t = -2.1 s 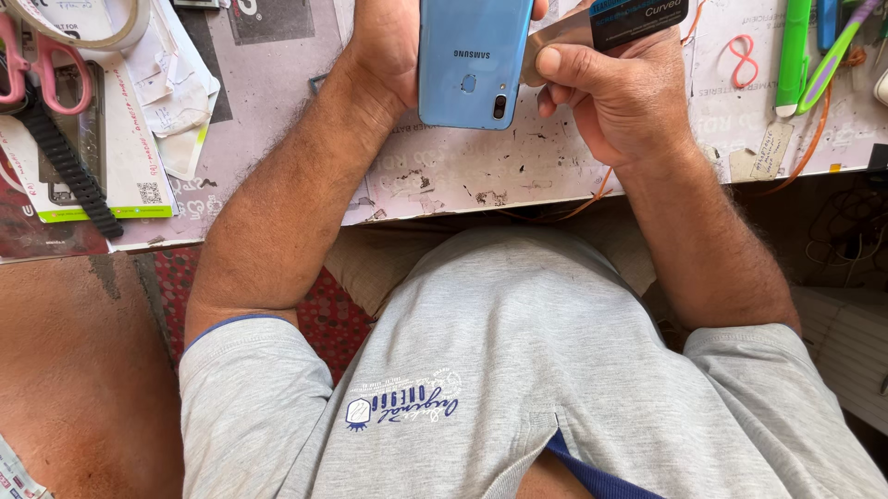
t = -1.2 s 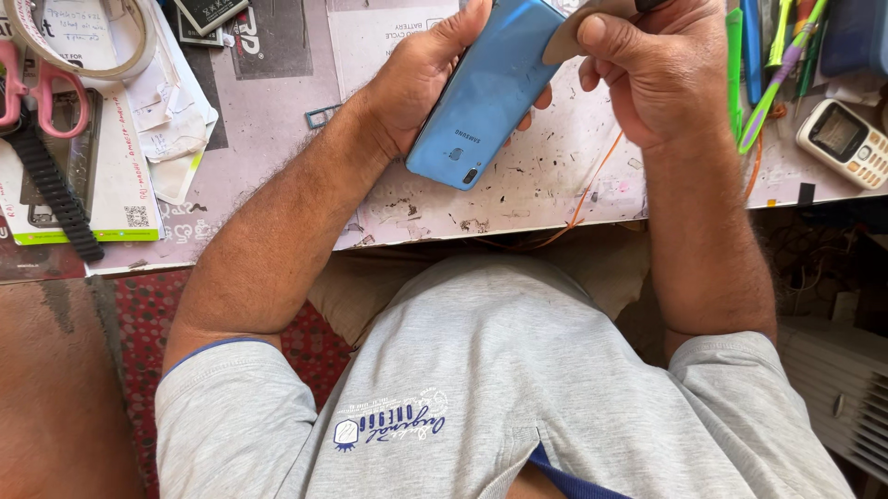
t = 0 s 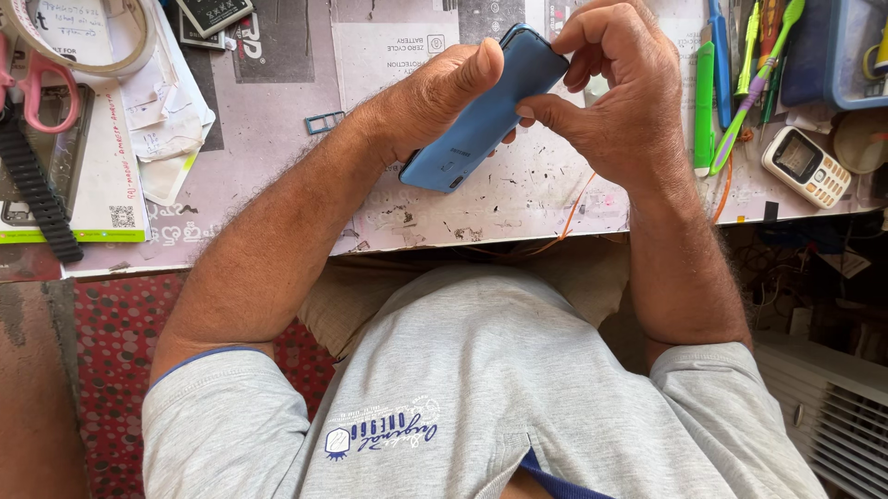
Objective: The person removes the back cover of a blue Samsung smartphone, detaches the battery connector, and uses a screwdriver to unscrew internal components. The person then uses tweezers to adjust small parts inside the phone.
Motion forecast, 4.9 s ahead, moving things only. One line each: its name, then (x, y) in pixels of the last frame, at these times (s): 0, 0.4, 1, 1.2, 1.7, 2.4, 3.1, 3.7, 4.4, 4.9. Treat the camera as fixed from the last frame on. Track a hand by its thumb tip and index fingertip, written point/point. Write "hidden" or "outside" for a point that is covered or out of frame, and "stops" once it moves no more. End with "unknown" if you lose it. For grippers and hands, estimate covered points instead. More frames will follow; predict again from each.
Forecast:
blue Samsung smartphone: (481, 105) (484, 109) (482, 112) (487, 113) (501, 123) (506, 129) (495, 92) (495, 78) (491, 71) (493, 67)
blue phone back cover with black inside: (486, 109) (488, 113) (486, 117) (490, 118) (504, 126) (510, 134) (497, 92) (499, 78) (495, 71) (497, 67)
metal pry blade with blue and black handle: (597, 86) (597, 86) (597, 86) (597, 86) (597, 86) (597, 86) (597, 86) (602, 80) (600, 100) (565, 158)
left hand: (484, 68)/(521, 98) (491, 68)/(522, 102) (511, 77)/(534, 100) (526, 105)/(540, 78) (539, 133)/(534, 85) (535, 117)/(515, 100) (507, 84)/(500, 43) (494, 55)/(480, 66) (487, 44)/(481, 33) (489, 34)/(481, 23)
right hand: (516, 109)/(562, 61) (520, 112)/(569, 67) (527, 97)/(571, 64) (556, 92)/(572, 42) (560, 87)/(556, 34) (575, 82)/(572, 72) (611, 100)/(642, 64) (588, 81)/(614, 58) (576, 81)/(609, 79) (527, 111)/(543, 119)

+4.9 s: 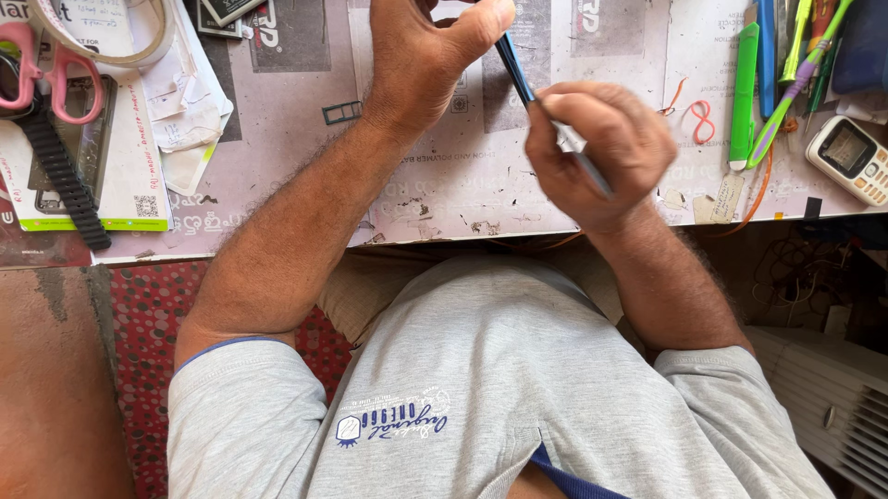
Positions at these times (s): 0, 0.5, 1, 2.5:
blue Samsung smartphone: (505, 49) (497, 29) (506, 36) (509, 53)
blue phone back cover with black inside: (509, 49) (511, 27) (518, 36) (518, 52)
metal pry blade with blue and black handle: (572, 146) (555, 149) (556, 153) (552, 168)
left hand: (501, 14)/(493, 2) (495, 32)/outside (494, 35)/outside (483, 29)/(471, 54)
right hand: (538, 95)/(555, 103) (526, 120)/(543, 108) (521, 136)/(543, 109) (536, 133)/(544, 122)

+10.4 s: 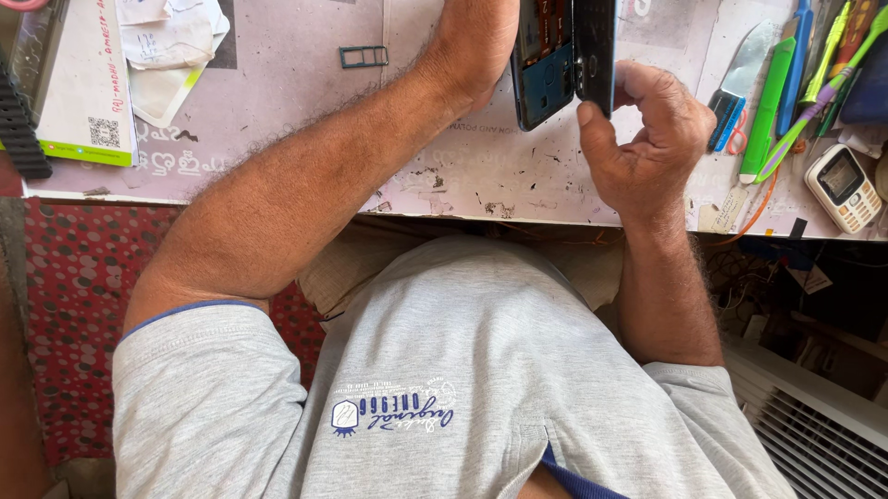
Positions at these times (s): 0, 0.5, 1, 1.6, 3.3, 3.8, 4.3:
blue Samsung smartphone: (544, 39) (539, 38) (534, 37) (535, 30) (579, 141) (571, 157) (580, 155)
blue phone back cover with black inside: (595, 35) (605, 37) (643, 20) (680, 20) outside outside outside
small blue SIM tray: (364, 57) (364, 57) (364, 57) (364, 57) (364, 57) (364, 38) hidden
right hand: (587, 96)/(606, 74) (601, 89)/(612, 71) (631, 75)/(632, 61) (647, 68)/(650, 62) outside (384, 50)/(370, 20) (477, 5)/outside

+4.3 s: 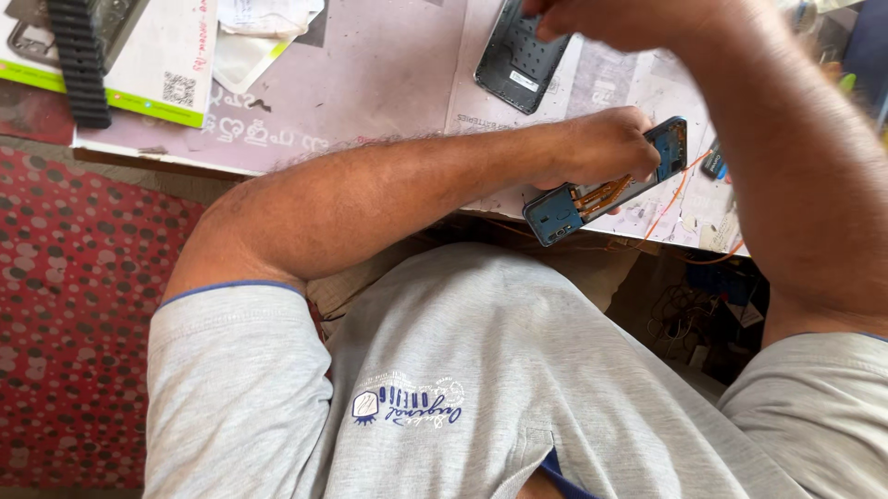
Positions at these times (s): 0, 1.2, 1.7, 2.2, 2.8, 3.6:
blue Samsung smartphone: (610, 187) (617, 135) (582, 146) (671, 102) (635, 95) (624, 111)
left hand: (644, 174)/(645, 169) (657, 54)/(657, 106) (617, 84)/(608, 107) (628, 11)/(634, 33) (612, 29)/(622, 29) (618, 54)/(655, 33)

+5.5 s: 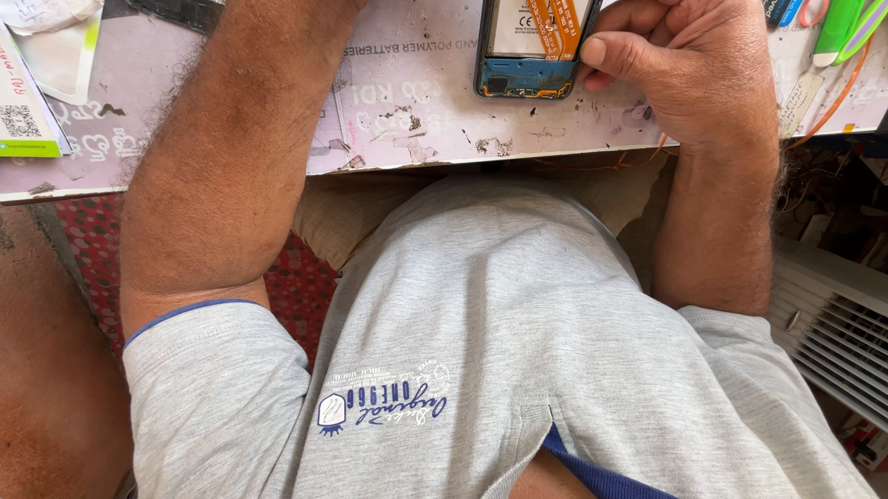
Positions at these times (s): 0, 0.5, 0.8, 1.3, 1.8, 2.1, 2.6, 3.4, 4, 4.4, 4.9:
blue Samsung smartphone: (538, 14) (542, 5) outside outside outside outside outside outside outside outside outside
right hand: (590, 41)/(600, 12) (591, 37)/outside (585, 44)/outside (587, 54)/(588, 0) (590, 55)/(588, 6) (591, 55)/(591, 5) (589, 53)/outside (590, 51)/outside (589, 50)/outside (595, 56)/outside (598, 46)/outside

